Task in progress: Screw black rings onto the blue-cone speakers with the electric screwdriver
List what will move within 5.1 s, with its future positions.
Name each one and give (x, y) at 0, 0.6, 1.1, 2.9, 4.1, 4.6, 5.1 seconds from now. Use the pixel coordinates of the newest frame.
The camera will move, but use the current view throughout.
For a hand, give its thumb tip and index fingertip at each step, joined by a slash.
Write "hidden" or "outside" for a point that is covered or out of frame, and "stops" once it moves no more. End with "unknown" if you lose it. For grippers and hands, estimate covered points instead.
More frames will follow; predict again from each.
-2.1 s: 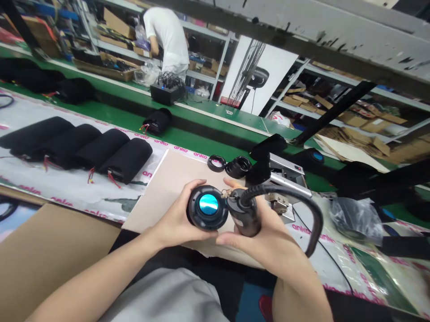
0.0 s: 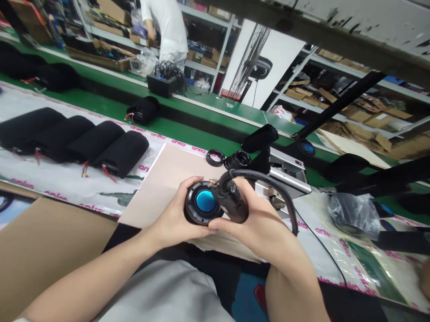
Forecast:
black electric screwdriver: (232, 200) (303, 215) (415, 195) outside hidden hidden outside
black speaker with blue cone: (204, 203) (204, 203) (245, 211) (248, 209) (243, 205) (233, 212) (248, 208)
black plastic ring: (205, 201) (205, 202) (246, 209) (249, 207) (244, 203) (247, 205) (250, 206)
left hand: (216, 230)/(202, 179) (216, 226)/(205, 181) (253, 228)/(246, 188) (258, 230)/(250, 188) (260, 232)/(249, 187) (259, 231)/(254, 192) (260, 229)/(251, 187)
right hand: (210, 222)/(218, 188) (276, 199)/(281, 189) outside/(373, 183) unknown

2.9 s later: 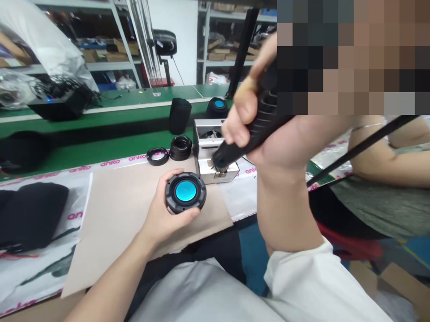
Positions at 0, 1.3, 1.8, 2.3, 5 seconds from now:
black electric screwdriver: (265, 112) hidden hidden (322, 56) hidden
black speaker with blue cone: (185, 194) (179, 194) (170, 208) (184, 195) (184, 199)
left hand: (200, 208)/(181, 173) (202, 208)/(183, 171) (201, 208)/(187, 175) (199, 207)/(182, 172) (200, 224)/(184, 179)

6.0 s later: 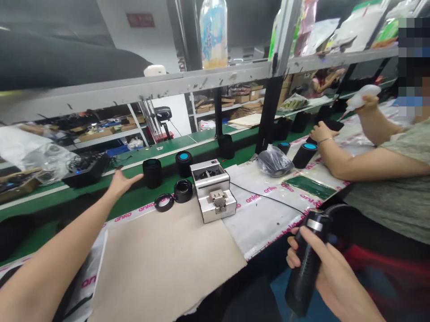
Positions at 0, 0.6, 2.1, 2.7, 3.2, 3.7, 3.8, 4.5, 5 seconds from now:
black electric screwdriver: (306, 264) (212, 230) (206, 237) (184, 270) (173, 245) (189, 224) (186, 235) (177, 254) (176, 250)
black speaker with blue cone: (56, 228) outside stops
black speaker with blue cone: (153, 173) (128, 191) (161, 263) (163, 266) stops
black plastic ring: (164, 202) (164, 202) (182, 236) (164, 259) (159, 267) (175, 227) (170, 242) (161, 267) (160, 266)
right hand: (295, 232)/(295, 235) (189, 221)/(196, 213) (189, 258)/(189, 237) (179, 285)/(162, 264) (168, 293)/(149, 244) (168, 255)/(178, 215) (165, 266)/(176, 221) (165, 304)/(157, 241) (167, 292)/(156, 242)

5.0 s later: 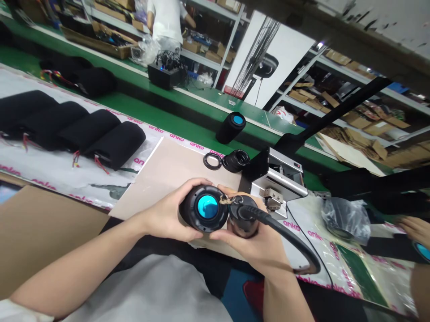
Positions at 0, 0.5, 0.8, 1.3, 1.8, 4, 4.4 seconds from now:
black electric screwdriver: (243, 217) (236, 213) (234, 204) (232, 197) (312, 249) outside outside
black speaker with blue cone: (204, 208) (203, 203) (203, 204) (204, 201) (209, 201) (242, 210) (241, 209)
black plastic ring: (208, 207) (206, 202) (206, 203) (206, 200) (211, 200) (244, 209) (243, 207)
left hand: (202, 237)/(211, 183) (207, 235)/(211, 180) (209, 244)/(209, 181) (216, 237)/(210, 178) (218, 223)/(216, 182) (249, 235)/(248, 192) (248, 232)/(246, 190)
right hand: (210, 235)/(227, 193) (208, 222)/(220, 193) (213, 222)/(218, 190) (210, 219)/(218, 176) (280, 233)/(297, 223) (420, 164)/(366, 173) outside/(393, 189)

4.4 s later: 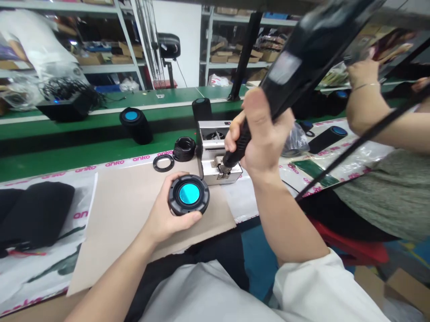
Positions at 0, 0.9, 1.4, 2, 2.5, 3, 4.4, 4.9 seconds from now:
black electric screwdriver: (282, 85) hidden hidden (337, 60) (244, 124) hidden hidden hidden
black speaker with blue cone: (188, 196) (184, 195) (186, 196) (188, 196) (187, 195) (187, 195) (60, 157) (67, 144)
black plastic ring: (189, 193) (185, 193) (187, 192) (189, 192) (188, 192) (189, 192) (32, 124) hidden
left hand: (202, 212)/(187, 176) (202, 214)/(186, 175) (202, 218)/(188, 177) (200, 212)/(185, 175) (200, 213)/(184, 174) (202, 215)/(188, 175) (80, 160)/(59, 150) (69, 127)/(59, 123)

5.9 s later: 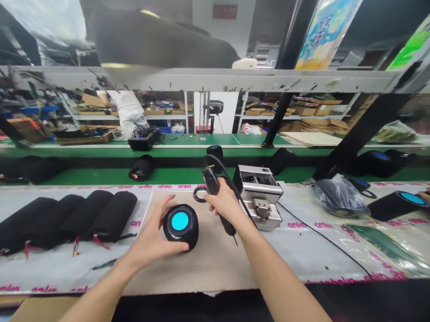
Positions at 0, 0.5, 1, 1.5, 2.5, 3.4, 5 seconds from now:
black electric screwdriver: (219, 197) (200, 196) (230, 226) (227, 227) (212, 231) (204, 219) hidden
black speaker with blue cone: (181, 225) (181, 233) (187, 242) (185, 250) (185, 243) (189, 238) hidden
black plastic ring: (201, 194) (207, 211) (216, 233) (215, 233) (186, 241) (190, 233) hidden
left hand: (188, 242)/(174, 194) (185, 263)/(182, 209) (200, 279)/(190, 217) (196, 265)/(188, 224) (196, 270)/(184, 218) (202, 269)/(188, 216) unknown
right hand: (205, 193)/(210, 186) (198, 206)/(202, 200) (223, 245)/(225, 226) (224, 249)/(223, 226) (220, 245)/(206, 219) (203, 249)/(192, 210) unknown

